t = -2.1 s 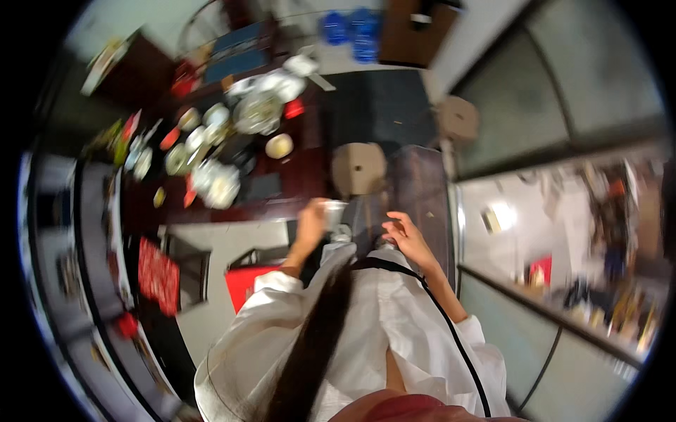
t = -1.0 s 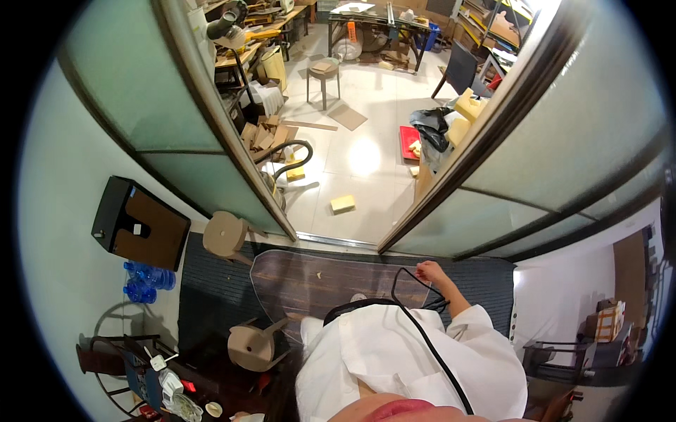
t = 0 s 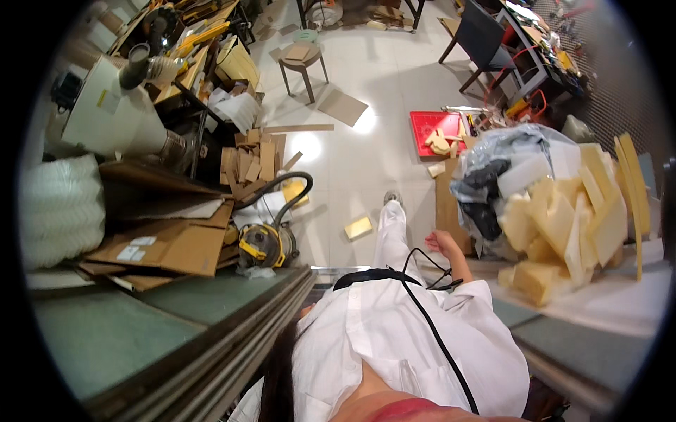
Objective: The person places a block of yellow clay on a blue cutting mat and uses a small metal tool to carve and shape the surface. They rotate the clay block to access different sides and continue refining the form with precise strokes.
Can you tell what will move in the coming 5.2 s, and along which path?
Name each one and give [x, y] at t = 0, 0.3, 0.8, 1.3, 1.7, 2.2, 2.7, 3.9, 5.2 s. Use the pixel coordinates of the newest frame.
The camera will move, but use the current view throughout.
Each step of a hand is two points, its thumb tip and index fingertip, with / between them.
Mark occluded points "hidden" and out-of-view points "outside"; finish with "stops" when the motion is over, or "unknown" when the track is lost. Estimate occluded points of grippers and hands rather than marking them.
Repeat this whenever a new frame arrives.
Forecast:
left hand: [315, 301]/[315, 304] [310, 251]/[308, 256] [323, 143]/[321, 148] [334, 40]/[333, 43] [351, 37]/[350, 40] outside outside stops
right hand: [431, 229]/[427, 235] [430, 157]/[428, 163] [446, 87]/[445, 90] [455, 100]/[456, 105] [450, 25]/[450, 28] outside outside outside outside

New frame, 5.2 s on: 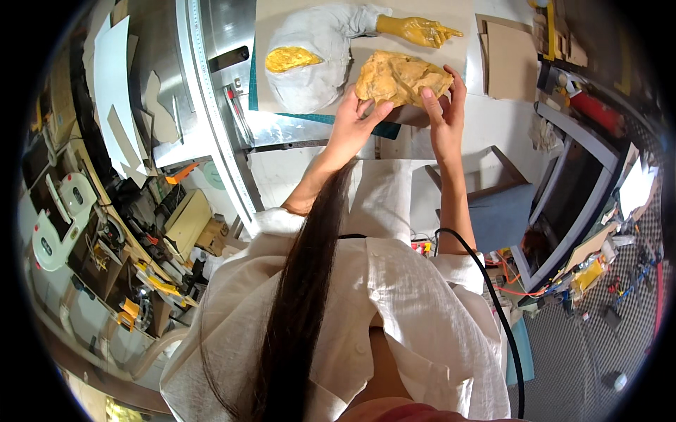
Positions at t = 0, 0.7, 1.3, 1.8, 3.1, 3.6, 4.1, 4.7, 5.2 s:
left hand: [391, 106]/[379, 81] [392, 107]/[385, 83] [392, 106]/[382, 79] [389, 109]/[380, 83] [386, 101]/[380, 82] [386, 99]/[382, 83] [392, 104]/[386, 82] [370, 126]/[358, 93] [326, 95]/[256, 53]

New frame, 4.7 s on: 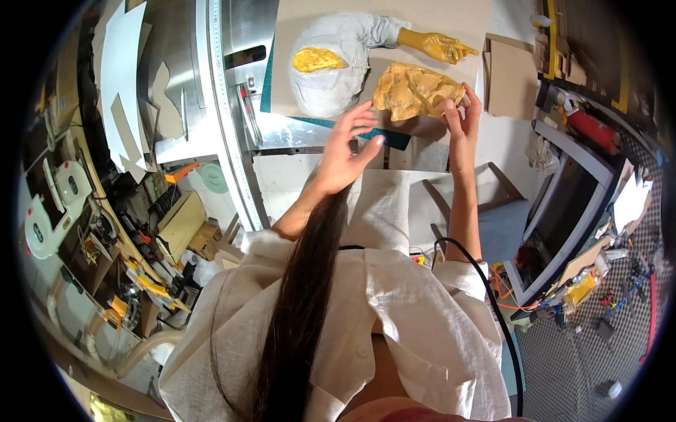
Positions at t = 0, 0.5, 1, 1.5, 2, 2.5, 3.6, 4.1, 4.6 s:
arm sculpture with gray sleeve and yellow hand: [336, 58] [336, 58] [338, 48] [333, 51] [239, 46] [147, 74] [154, 53] stops
slim silver pen-like tool: [185, 115] [185, 115] [185, 115] [185, 115] [185, 115] [185, 115] [185, 115] [173, 116] [381, 144]
left hand: [381, 138]/[370, 105] [343, 104]/[276, 56] [356, 81]/[296, 34] [346, 72]/[299, 38] [183, 69]/[204, 52] [123, 86]/[130, 87] [164, 86]/[142, 89] [177, 121]/[176, 123] [366, 154]/[363, 132]
right hand: [448, 102]/[463, 86] [438, 112]/[452, 89] [339, 88]/[370, 60] [380, 163]/[390, 139] [407, 177]/[411, 162] [399, 177]/[402, 164] [357, 169]/[356, 159] [344, 180]/[343, 170] [372, 174]/[371, 154]

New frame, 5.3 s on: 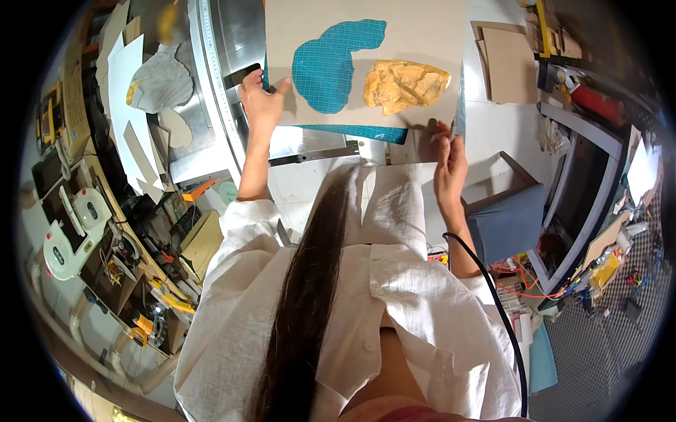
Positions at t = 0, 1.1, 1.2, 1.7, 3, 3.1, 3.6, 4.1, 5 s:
slim silver pen-like tool: [452, 131] [488, 120] [486, 115] [483, 115] [485, 116] [485, 113] [488, 113] [492, 114] [474, 97]
red and gray craft knife: [253, 126] [253, 126] [253, 126] [253, 126] [242, 122] [242, 120] [178, 142] [178, 132] [183, 143]
large cardboard sheet with a cutout: [364, 40] [353, 28] [353, 28] [353, 28] [353, 28] [353, 28] [353, 28] [353, 28] [361, 32]
long aluminum table saw fence: [219, 105] [225, 125] [231, 123] [227, 120] [188, 118] stops
left hand: [288, 80]/[260, 72] [245, 190]/[235, 196] [251, 201]/[261, 208] [249, 201]/[259, 205] [262, 135]/[241, 124] [256, 132]/[240, 119] [185, 148]/[180, 142] [205, 132]/[195, 124] [282, 99]/[268, 94]
right hand: [446, 138]/[442, 127] [473, 116]/[472, 115] [471, 116]/[469, 118] [470, 116]/[468, 117] [476, 117]/[469, 117] [476, 116]/[469, 116] [480, 116]/[472, 113] [481, 117]/[477, 112] [467, 107]/[464, 100]

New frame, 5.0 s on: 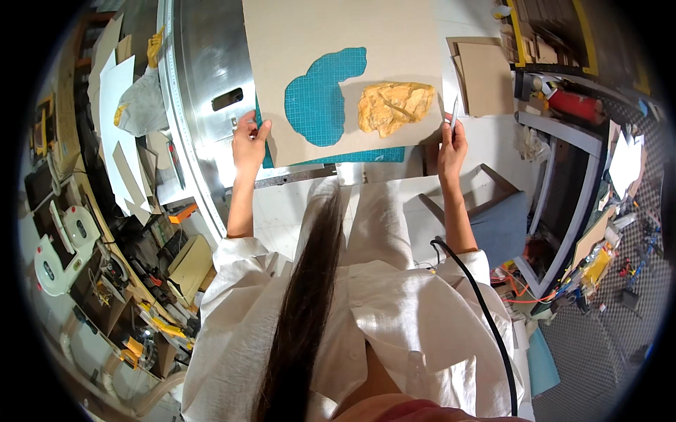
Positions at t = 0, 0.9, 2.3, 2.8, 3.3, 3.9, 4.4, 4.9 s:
slim silver pen-like tool: [454, 114] [454, 119] [465, 127] [465, 127] [464, 121] [464, 123] stops
large cardboard sheet with a cutout: [345, 55] [346, 64] [364, 80] stops
left hand: [270, 122]/[256, 116] [268, 132]/[260, 122] [318, 60]/[316, 31] [319, 60]/[317, 33] unknown
right hand: [447, 124]/[444, 117] [446, 128]/[442, 124] [469, 118]/[461, 113] [455, 106]/[460, 121] stops

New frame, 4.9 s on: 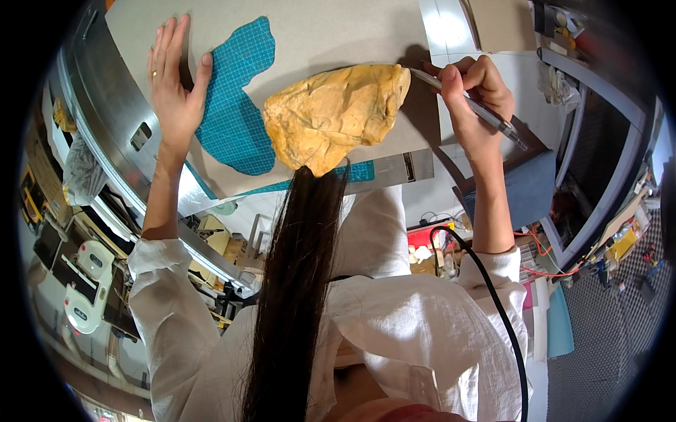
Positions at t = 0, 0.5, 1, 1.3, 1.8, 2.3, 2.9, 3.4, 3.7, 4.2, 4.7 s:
slim silver pen-like tool: [469, 107] [465, 103] [470, 107] [469, 107] [472, 109] [477, 115] [452, 135] [452, 132] [452, 134] [453, 136] [450, 140]
right hand: [439, 71]/[456, 90] [438, 69]/[455, 89] [442, 70]/[460, 91] [442, 71]/[459, 90] [444, 71]/[460, 92] [455, 77]/[467, 93] [446, 107]/[454, 126] [437, 98]/[447, 114] [438, 99]/[448, 117] [438, 101]/[449, 120] [436, 103]/[447, 124]

